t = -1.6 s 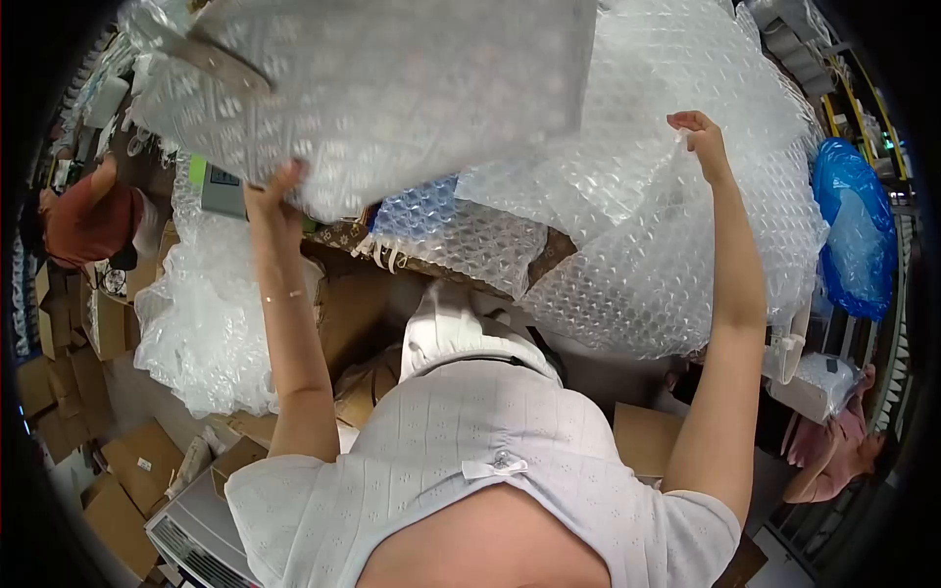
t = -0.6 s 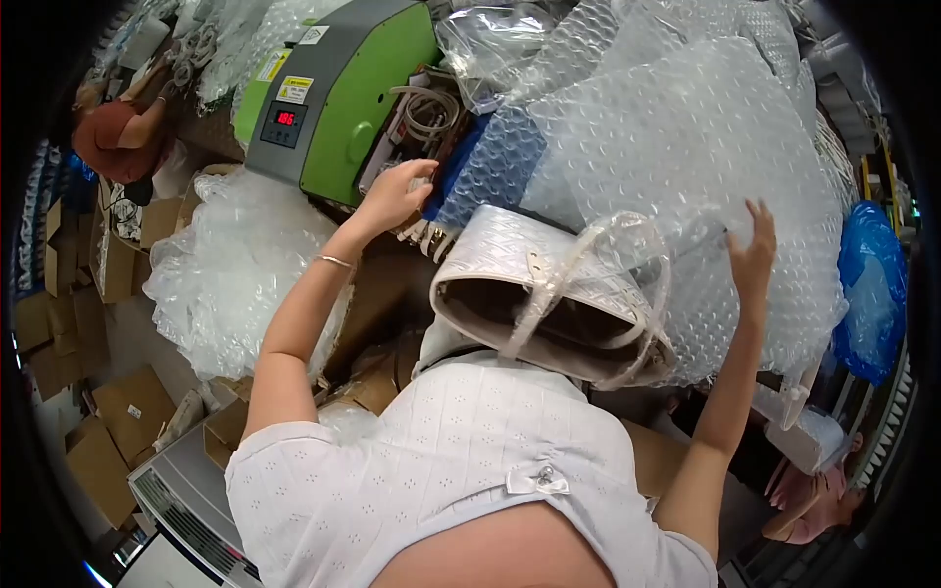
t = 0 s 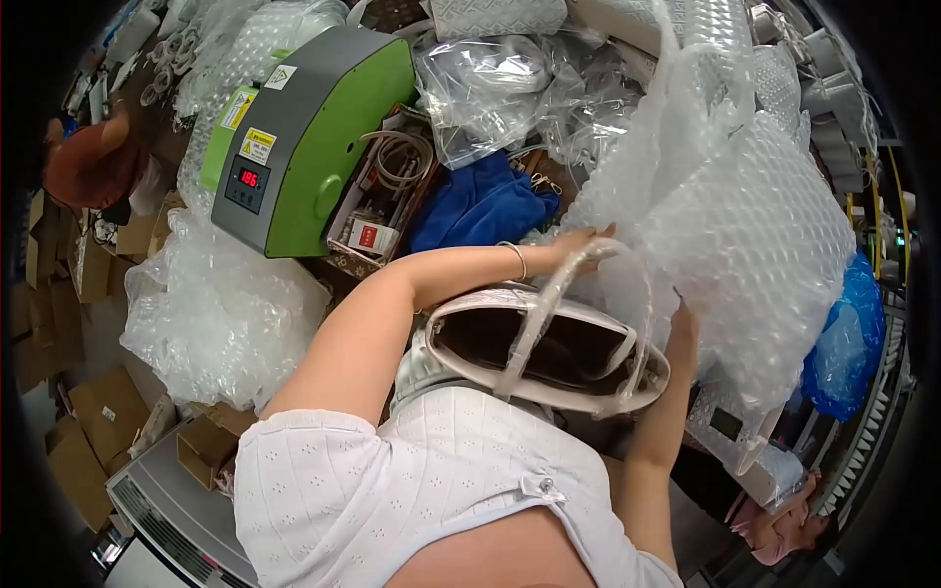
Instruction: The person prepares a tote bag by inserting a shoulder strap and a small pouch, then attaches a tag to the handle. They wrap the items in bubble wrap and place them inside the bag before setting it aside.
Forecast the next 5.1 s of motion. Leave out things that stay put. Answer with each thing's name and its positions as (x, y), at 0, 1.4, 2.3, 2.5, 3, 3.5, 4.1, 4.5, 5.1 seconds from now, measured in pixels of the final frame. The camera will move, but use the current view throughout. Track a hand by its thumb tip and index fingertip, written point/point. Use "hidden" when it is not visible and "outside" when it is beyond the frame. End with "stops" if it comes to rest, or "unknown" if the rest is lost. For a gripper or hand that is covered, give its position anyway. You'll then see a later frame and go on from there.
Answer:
coiled white shoulder strap: hidden hidden hidden hidden hidden hidden (566, 52) (573, 252) (526, 339)
large bubble wrap sheet: (720, 235) (686, 206) stops
left hand: (601, 262)/(606, 233) (588, 107)/(587, 100) (484, 85)/(470, 89) (490, 98)/(476, 94) (483, 73)/(482, 79) (529, 82)/(512, 81) (574, 35)/(550, 39) (549, 242)/(539, 235) (524, 307)/(529, 283)
right hand: (682, 291)/(693, 280) (571, 78)/(567, 97) (667, 360)/(663, 362) (695, 288)/(689, 297) (674, 330)/(677, 333) (700, 278)/(709, 275) (691, 233)/(696, 229) (692, 248)/(694, 245) (676, 325)/(668, 319)

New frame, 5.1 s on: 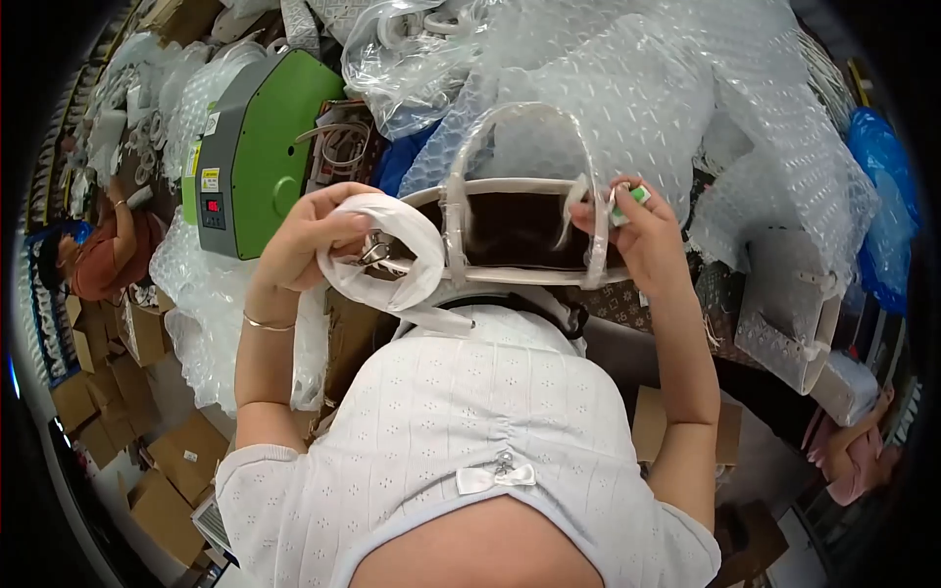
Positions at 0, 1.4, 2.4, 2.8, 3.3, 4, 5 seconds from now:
white tote bag with plastic-wrapped handles: (507, 232) (550, 259) (529, 230) stops
coiled white shoulder strap: (385, 253) (487, 201) hidden hidden hidden hidden hidden
bubble wrap sheet: hidden hidden hidden (834, 137) hidden (558, 39) (496, 35)
small green and white card: (629, 201) (624, 247) hidden hidden hidden hidden hidden
left hand: (357, 221)/(377, 200) (416, 171)/(480, 128) (348, 113)/(480, 81) (446, 252)/(465, 270) unknown
right hand: (616, 199)/(605, 195) (608, 236)/(610, 232) (668, 241)/(666, 243) (837, 162)/(873, 136) unknown

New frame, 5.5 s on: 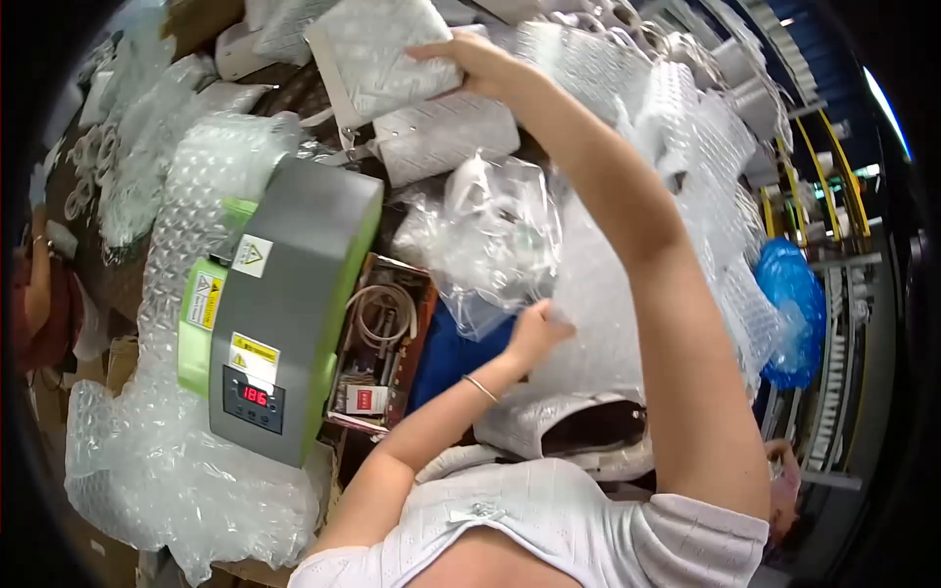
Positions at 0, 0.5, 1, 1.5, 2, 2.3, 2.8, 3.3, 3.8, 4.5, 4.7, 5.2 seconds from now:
white tote bag with plastic-wrapped handles: (566, 429) (566, 429) (566, 429) (566, 429) (566, 429) (577, 429) (560, 456) hidden hidden (590, 439) (590, 439) (578, 428)
small white quilted pouch: (382, 56) (580, 283) (567, 300) (562, 290) hidden hidden hidden (668, 443) (605, 458) (594, 439) stops
bubble wrap sheet: (603, 301) (675, 276) (649, 294) (655, 309) (745, 366) (770, 374) (720, 424) (637, 494) (589, 491) (603, 452) stops
left hand: (570, 326)/(568, 322) (562, 314)/(560, 302) (567, 341)/(550, 328) (564, 321)/(540, 307) (750, 459)/(767, 446) (657, 555)/(664, 530) (604, 498)/(607, 487) (586, 333)/(582, 357) (604, 327)/(587, 355) (562, 360)/(556, 339) (629, 527)/(637, 521) (581, 475)/(583, 468)
right hand: (408, 57)/(411, 53) (633, 315)/(633, 280) (701, 257)/(695, 255) (685, 282)/(686, 272) (828, 337)/(821, 287) (845, 392)/(845, 346) (743, 475)/(757, 448) (717, 473)/(731, 447) (663, 469)/(661, 452) (720, 458)/(721, 448) (663, 463)/(666, 459) (645, 459)/(647, 457)

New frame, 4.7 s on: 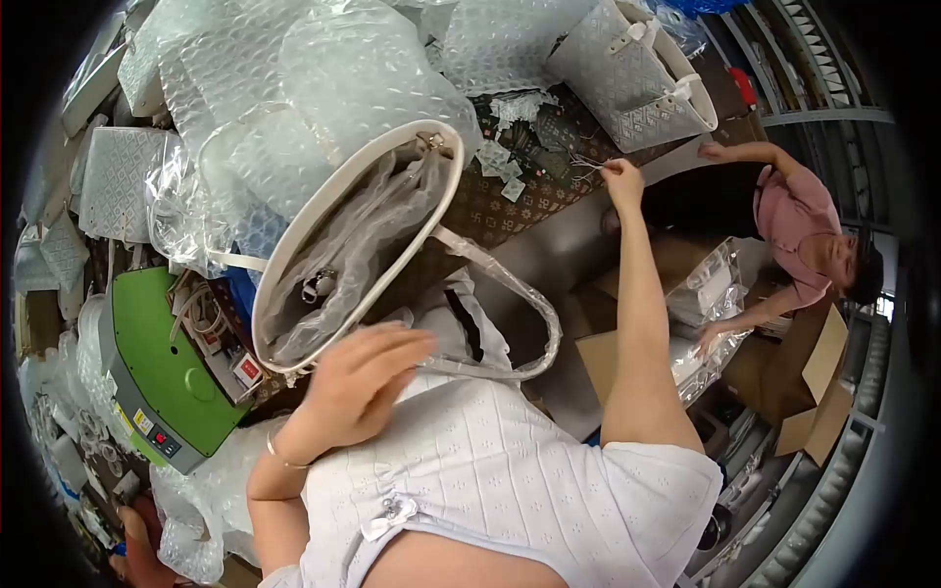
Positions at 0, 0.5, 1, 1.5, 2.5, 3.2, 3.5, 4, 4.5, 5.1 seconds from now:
white tote bag with plastic-wrapped handles: (357, 245) (351, 242) (351, 245) (342, 249) (342, 249) (342, 249) (342, 249) (342, 244) (339, 255) (378, 240)
thin white tag string: (591, 165) (580, 159) (489, 265) (447, 247) (458, 245) (446, 265) (445, 274) hidden hidden hidden
left hand: (381, 354)/(393, 333) (437, 276)/(436, 265) (450, 246)/(453, 238) (424, 272)/(419, 265) (422, 270)/(426, 265) (440, 273)/(442, 268) (442, 280)/(442, 278) (432, 296)/(428, 291) (341, 265)/(330, 255) (350, 355)/(351, 329)
right hand: (601, 169)/(605, 161) (581, 180)/(582, 176) (465, 235)/(461, 235) (480, 221)/(466, 225) (477, 223)/(460, 213) (461, 264)/(456, 259) (458, 271)/(460, 263) (475, 317)/(461, 311) (493, 298)/(469, 284) (353, 218)/(357, 210)

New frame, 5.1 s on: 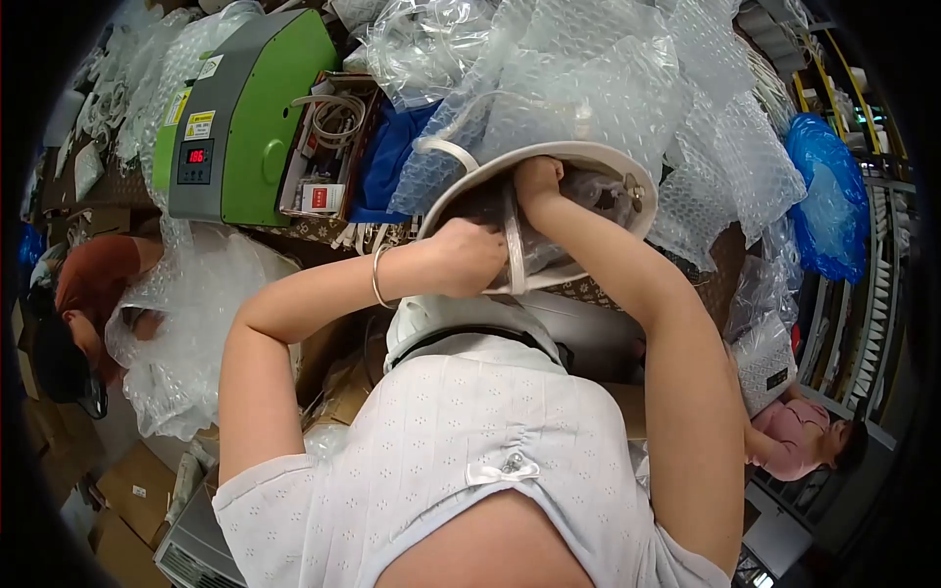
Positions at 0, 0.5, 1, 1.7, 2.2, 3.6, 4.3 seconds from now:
white tote bag with plastic-wrapped handles: (541, 218) (531, 212) (485, 227) (513, 208) (534, 218) (762, 284) (762, 284)
left hand: (488, 269)/(503, 253) (520, 222)/(495, 225) (522, 263)/(519, 248) (507, 267)/(504, 227) (495, 268)/(501, 205) outside outside
right hand: (538, 186)/(542, 184) (538, 93)/(561, 109) (546, 200)/(538, 194) (497, 257)/(490, 255) (535, 285)/(542, 254) (794, 197)/(807, 204) (693, 25)/(737, 43)

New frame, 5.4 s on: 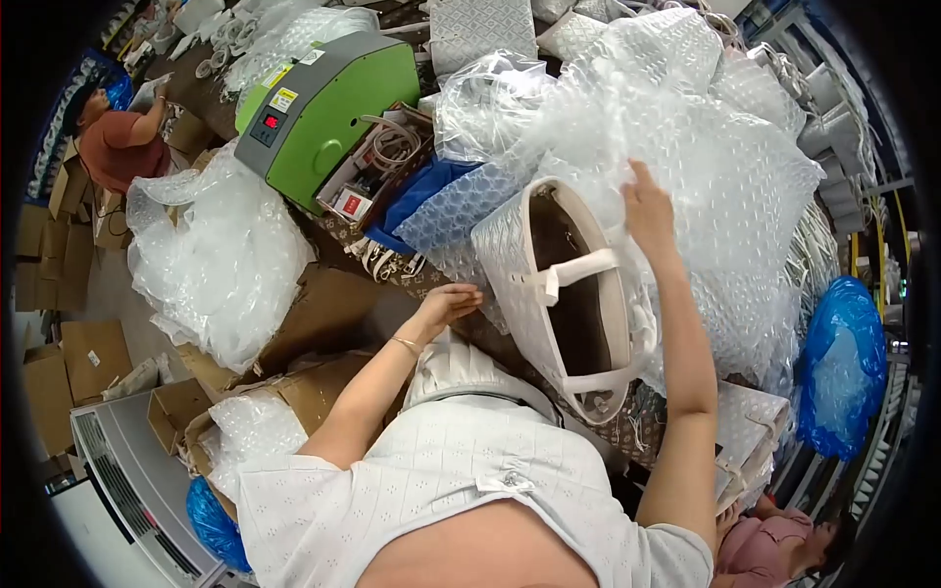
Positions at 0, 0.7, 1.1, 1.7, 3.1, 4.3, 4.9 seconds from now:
large bubble wrap sheet: (662, 162) (643, 151) (643, 151) (643, 151) (643, 151) (687, 151) (653, 142)
left hand: (465, 292)/(473, 284) (489, 93)/(491, 93) (485, 84)/(494, 78) (460, 44)/(459, 62) (549, 144)/(542, 179) (641, 126)/(644, 109) (580, 27)/(579, 4)
right hand: (628, 185)/(628, 161) (585, 178)/(595, 148) (680, 353)/(675, 361) (649, 345)/(650, 355) (656, 191)/(678, 117) (634, 115)/(629, 108) (561, 131)/(570, 113)

